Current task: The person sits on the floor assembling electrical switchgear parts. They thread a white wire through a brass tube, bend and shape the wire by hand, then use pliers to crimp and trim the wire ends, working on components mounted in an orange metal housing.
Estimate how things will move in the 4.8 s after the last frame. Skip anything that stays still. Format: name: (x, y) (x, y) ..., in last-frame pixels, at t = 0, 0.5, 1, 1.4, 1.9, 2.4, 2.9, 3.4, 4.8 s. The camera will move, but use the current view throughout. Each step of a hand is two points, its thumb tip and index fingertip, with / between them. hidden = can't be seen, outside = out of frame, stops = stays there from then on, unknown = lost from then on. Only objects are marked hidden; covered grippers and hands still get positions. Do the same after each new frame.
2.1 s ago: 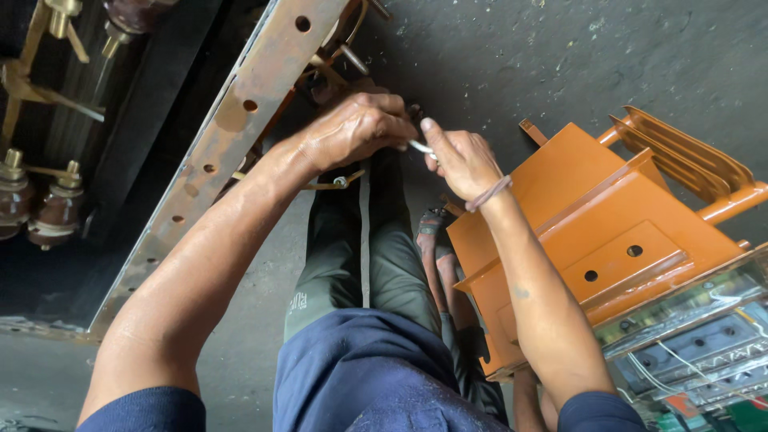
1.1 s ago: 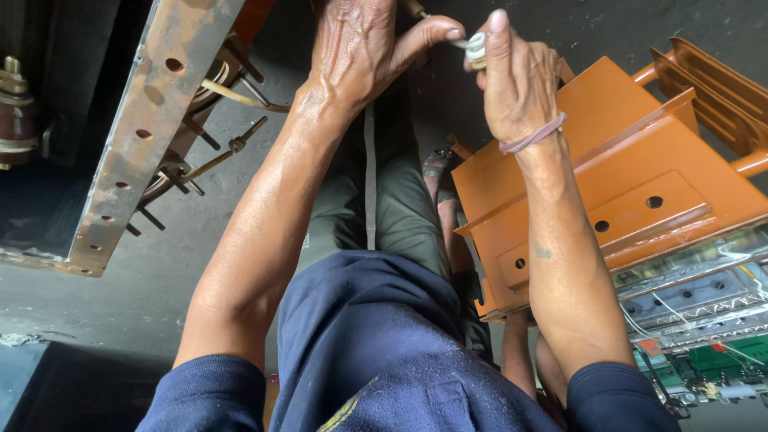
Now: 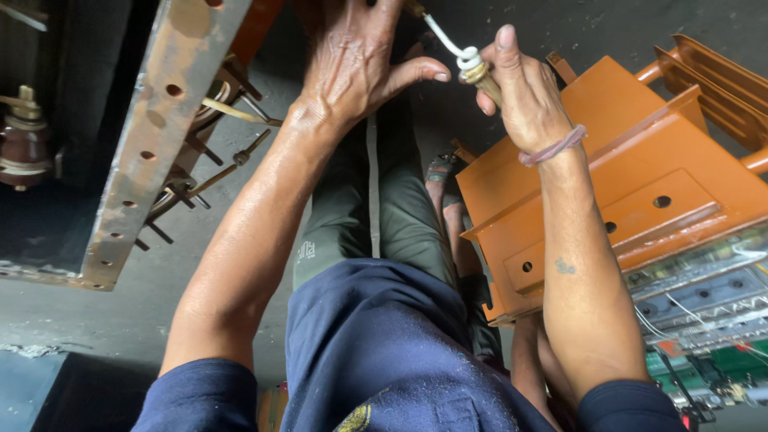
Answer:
brass terminal stud: (482, 79) (469, 78) (475, 67) (480, 59) (486, 49) (526, 85) (502, 75) (494, 63) hidden
white wire with coiled end: (442, 36) (440, 43) (460, 24) (445, 47) (477, 37) (498, 21) (464, 30) (454, 23) hidden
left hand: (434, 75)/outside (428, 72)/(416, 2) (427, 42)/(453, 25) (437, 56)/(450, 44) (462, 42)/(469, 32) (484, 57)/outside (479, 70)/outside (468, 66)/outside outside
right hand: (514, 30)/(470, 82) (492, 42)/(468, 80) (480, 7)/(457, 26) (476, 27)/(458, 42) (490, 2)/(469, 46) (515, 16)/(511, 58) (527, 44)/(500, 86) (516, 28)/(509, 97) (370, 275)/(373, 273)

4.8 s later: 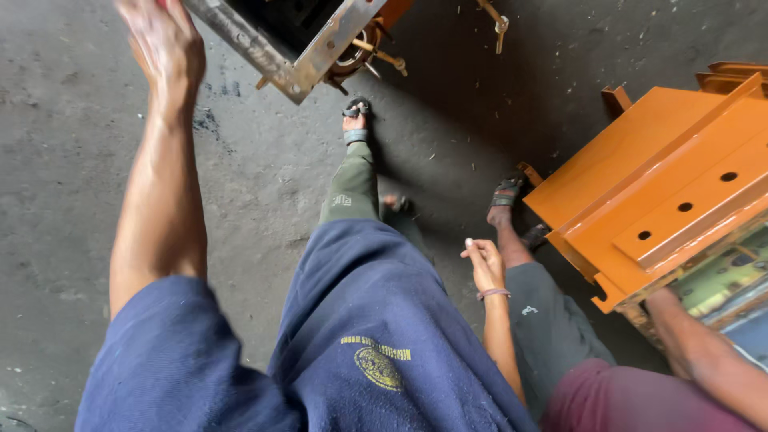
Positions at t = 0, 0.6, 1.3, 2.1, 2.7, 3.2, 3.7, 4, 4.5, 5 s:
red-handled pliers: hidden (423, 381) (489, 408) (541, 430) (639, 399) (651, 377) (686, 384) (683, 381) (700, 361) (701, 354)
white wire with yellow sleeve: hidden hidden hidden hidden (733, 350) (678, 321) (685, 323) (705, 338) (724, 351) (727, 352)
left hand: (168, 16)/outside (397, 381)/(412, 369) (436, 374)/(440, 365) (576, 391)/(573, 382) (717, 366)/(731, 365) (693, 348)/(691, 345) (703, 348)/(704, 346) (720, 362)/(723, 359) (739, 370)/(743, 367) (744, 368)/(751, 366)
right hand: (470, 242)/(470, 246) (422, 370)/(416, 355) (400, 414)/(389, 406) (538, 430)/(527, 425) (633, 400)/(625, 393) (647, 379)/(634, 375) (676, 386)/(668, 378) (668, 379)/(668, 377) (689, 366)/(709, 360) (690, 356)/(707, 351)

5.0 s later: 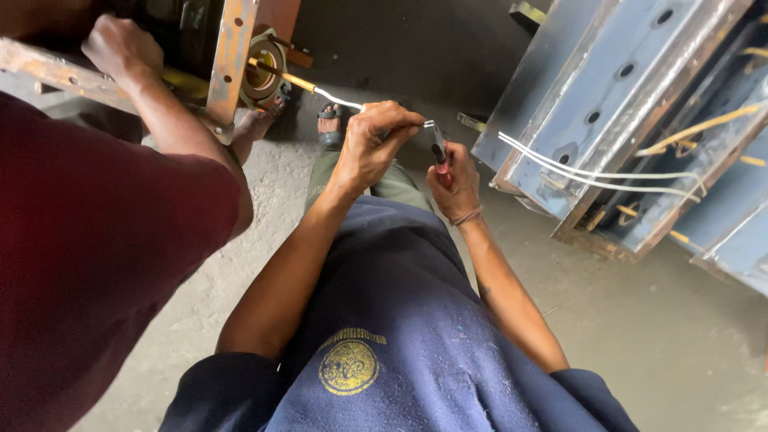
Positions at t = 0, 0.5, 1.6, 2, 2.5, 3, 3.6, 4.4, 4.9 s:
red-handled pliers: (442, 158) (450, 158) (441, 195) (455, 197) (439, 197) (432, 195) (446, 198) (437, 193) (441, 199)
white wire with yellow sleeve: (341, 102) (340, 95) (356, 102) (352, 106) (354, 102) (352, 102) (354, 105) (352, 105) (347, 107)
left hand: (417, 131)/(423, 119) (412, 133)/(418, 112) (426, 150)/(433, 133) (423, 155)/(429, 139) (424, 153)/(428, 141) (425, 152)/(427, 142) (421, 155)/(424, 143) (420, 151)/(426, 139) (419, 152)/(420, 145)
right hand: (430, 170)/(444, 147) (454, 200)/(442, 181) (431, 228)/(425, 202) (446, 242)/(436, 219) (427, 237)/(429, 220) (413, 225)/(415, 194) (444, 244)/(434, 216) (424, 224)/(419, 190) (435, 247)/(430, 228)

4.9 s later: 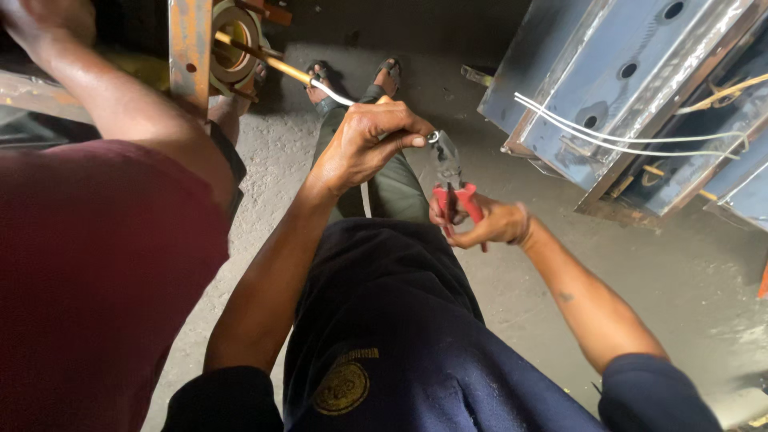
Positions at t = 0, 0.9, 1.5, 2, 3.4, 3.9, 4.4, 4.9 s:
red-handled pliers: (452, 186) (452, 180) (450, 109) (469, 163) (459, 134) (431, 141) (455, 148) (431, 114)
white wire with yellow sleeve: (336, 96) (340, 98) (337, 82) (316, 83) (324, 103) (323, 98) (302, 90) (281, 93)
left hand: (427, 143)/(428, 134) (426, 136)/(426, 125) (425, 97)/(428, 84) (401, 78)/(411, 88) (408, 117)/(415, 89) (399, 100)/(401, 70) (374, 97)/(377, 88) (358, 83)/(364, 67)
right hand: (447, 240)/(441, 219) (453, 242)/(437, 208) (435, 121)/(453, 106) (458, 184)/(466, 164) (465, 168)/(463, 146) (420, 187)/(424, 149) (444, 176)/(443, 161) (432, 148)/(439, 113)

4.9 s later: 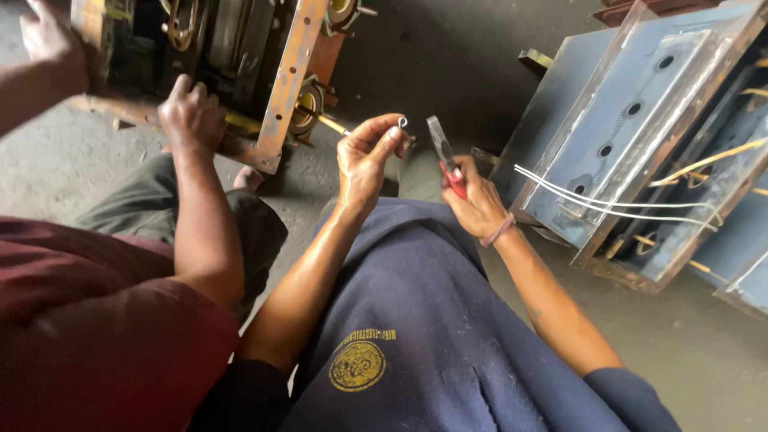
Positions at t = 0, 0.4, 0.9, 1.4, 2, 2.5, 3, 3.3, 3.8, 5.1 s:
red-handled pliers: (448, 163) (465, 131) (432, 111) (438, 114) (436, 139) (442, 142) (456, 127) (492, 151) (533, 124) (502, 21)
white wire with yellow sleeve: (347, 133) (332, 128) (338, 133) (342, 135) (346, 133) (351, 134) (345, 125) (347, 121) (365, 140) (365, 140)
left hand: (399, 131)/(404, 122) (382, 121)/(386, 113) (383, 119)/(385, 112) (390, 121)/(392, 114) (395, 126)/(395, 110) (406, 128)/(407, 109) (388, 123)/(392, 113) (390, 119)/(395, 113) (470, 10)/outside outside
right hand: (448, 189)/(454, 163) (442, 159)/(442, 135) (440, 127)/(438, 85) (453, 117)/(448, 92) (452, 165)/(451, 137) (443, 170)/(458, 165) (449, 154)/(457, 149) (473, 159)/(480, 163) (511, 138)/(512, 144) (499, 39)/outside

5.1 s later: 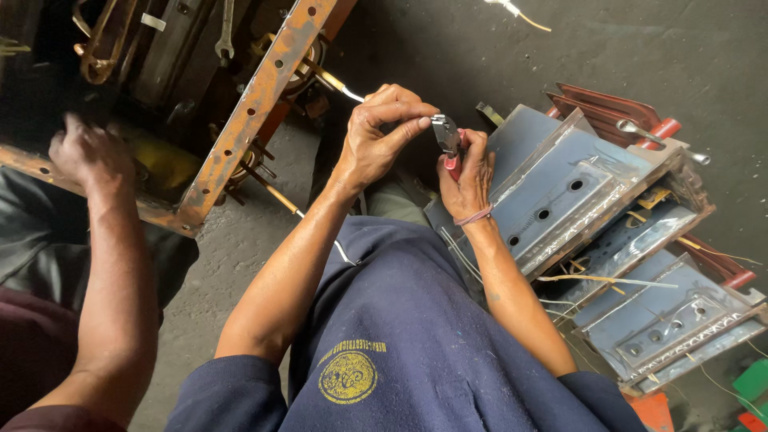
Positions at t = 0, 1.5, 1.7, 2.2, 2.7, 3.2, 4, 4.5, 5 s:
red-handled pliers: (451, 146) (438, 195) (436, 198) (437, 204) (439, 197) (445, 199) (462, 181) (468, 169) (468, 155)
white wire with yellow sleeve: (354, 96) (382, 95) (388, 93) (390, 94) (380, 97) (369, 98) (338, 116) (330, 118) (381, 103)
left hand: (429, 123)/(433, 113) (439, 152)/(444, 142) (442, 152)/(448, 142) (439, 159)/(448, 148) (437, 157)/(441, 148) (436, 154)/(441, 147) (448, 148)/(454, 136) (446, 130)/(443, 107) (116, 109)/(124, 118)
right hand: (446, 158)/(462, 133) (419, 219)/(422, 199) (412, 220)/(413, 203) (408, 234)/(416, 224) (420, 225)/(423, 199) (428, 240)/(432, 221) (446, 223)/(447, 201) (441, 202)/(444, 182) (445, 193)/(447, 171)

